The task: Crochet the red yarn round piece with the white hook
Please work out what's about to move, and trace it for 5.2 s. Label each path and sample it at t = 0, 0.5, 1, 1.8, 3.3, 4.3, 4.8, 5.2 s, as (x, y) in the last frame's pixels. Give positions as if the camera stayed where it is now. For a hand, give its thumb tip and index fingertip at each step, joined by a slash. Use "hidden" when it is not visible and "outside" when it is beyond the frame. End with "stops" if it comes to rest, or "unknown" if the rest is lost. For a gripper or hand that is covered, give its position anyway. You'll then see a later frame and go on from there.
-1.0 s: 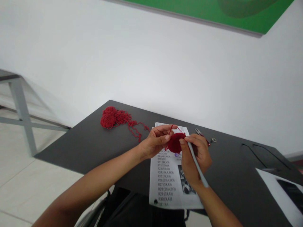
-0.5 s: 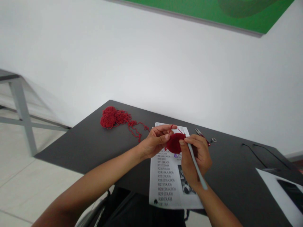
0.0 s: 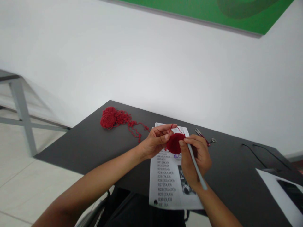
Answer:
white crochet hook: (195, 164) (194, 164) (193, 165) (191, 167) (188, 165) stops
left hand: (171, 137)/(175, 126) (172, 137)/(176, 126) (171, 137)/(175, 126) (171, 138)/(176, 130) (172, 137)/(176, 134) (173, 141)/(177, 137) (172, 141)/(177, 136) (171, 149)/(175, 136)
right hand: (181, 142)/(183, 142) (181, 142)/(182, 143) (180, 144)/(181, 143) stops

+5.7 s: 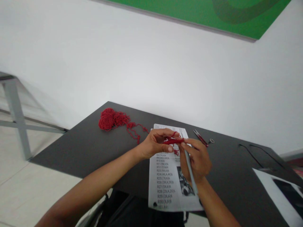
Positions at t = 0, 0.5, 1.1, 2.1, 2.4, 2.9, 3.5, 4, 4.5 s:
left hand: (174, 153)/(176, 137) (174, 149)/(175, 137) (172, 148)/(172, 142) (171, 147)/(170, 142) (170, 146)/(169, 141) (165, 146)/(166, 140) (165, 147)/(165, 140) (166, 147)/(166, 141) (167, 148)/(167, 142)
right hand: (182, 146)/(181, 144) (181, 147)/(181, 146) (181, 147)/(181, 147) (179, 148)/(179, 148) (177, 149)/(178, 148) stops

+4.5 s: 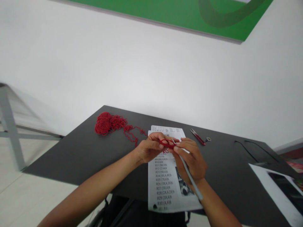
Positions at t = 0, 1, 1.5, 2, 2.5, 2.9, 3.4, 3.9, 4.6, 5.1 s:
white crochet hook: (187, 170) (187, 173) (188, 174) (187, 174) (187, 175) (187, 175) (187, 175) (188, 175) (192, 173) (190, 173)
left hand: (163, 149)/(164, 143) (166, 150)/(165, 143) (167, 149)/(166, 143) (168, 149)/(166, 143) (168, 148)/(167, 142) (168, 149)/(168, 143) (169, 149)/(168, 143) (169, 147)/(167, 142) (170, 144)/(170, 141) (169, 146)/(170, 142)
right hand: (172, 150)/(174, 150) (172, 150)/(172, 149) (173, 149)/(172, 149) (174, 149)/(172, 148) (174, 148)/(171, 147) (174, 148)/(172, 147) (173, 148)/(171, 147) (174, 148)/(171, 145) stops

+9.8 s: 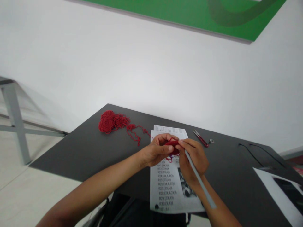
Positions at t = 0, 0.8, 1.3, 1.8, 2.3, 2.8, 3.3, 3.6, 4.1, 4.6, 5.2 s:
white crochet hook: (196, 173) (200, 172) (201, 172) (204, 171) (204, 171) (203, 171) (203, 166) (201, 161) (195, 158) (193, 150) (182, 136)
left hand: (174, 150)/(173, 142) (174, 150)/(173, 141) (173, 149)/(173, 141) (173, 150)/(174, 141) (173, 149)/(175, 141) (173, 148)/(175, 141) (171, 141)/(174, 139) (173, 146)/(174, 139) (180, 147)/(174, 140) (178, 142)/(174, 143) (172, 135)/(165, 140)
right hand: (180, 145)/(178, 142) (180, 144)/(180, 143) (181, 144)/(180, 143) (182, 143)/(181, 142) (181, 143)/(181, 142) (181, 143)/(181, 142) (181, 142)/(180, 141) (181, 141)/(179, 139) (190, 147)/(176, 139) (183, 140)/(175, 141) (172, 138)/(171, 139)

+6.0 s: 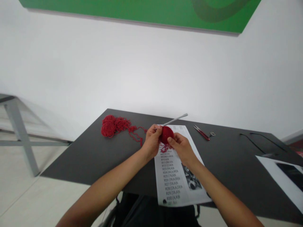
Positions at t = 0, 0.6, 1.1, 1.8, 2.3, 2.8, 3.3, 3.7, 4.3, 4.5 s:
white crochet hook: (172, 121) (181, 127) (177, 124) (181, 129) (173, 119) stops
left hand: (164, 125)/(160, 132) (168, 127)/(165, 132) (170, 129)/(172, 131) (170, 128)/(170, 131) (172, 133)/(171, 131) (173, 135)/(171, 131) (172, 135)/(171, 130) (173, 136)/(171, 130) stops
right hand: (168, 138)/(170, 140) (178, 133)/(180, 132) (170, 140)/(171, 134) (173, 137)/(177, 128) (176, 142)/(179, 139) (178, 139)/(179, 139) (177, 140)/(178, 136) (180, 141)/(178, 137) stops

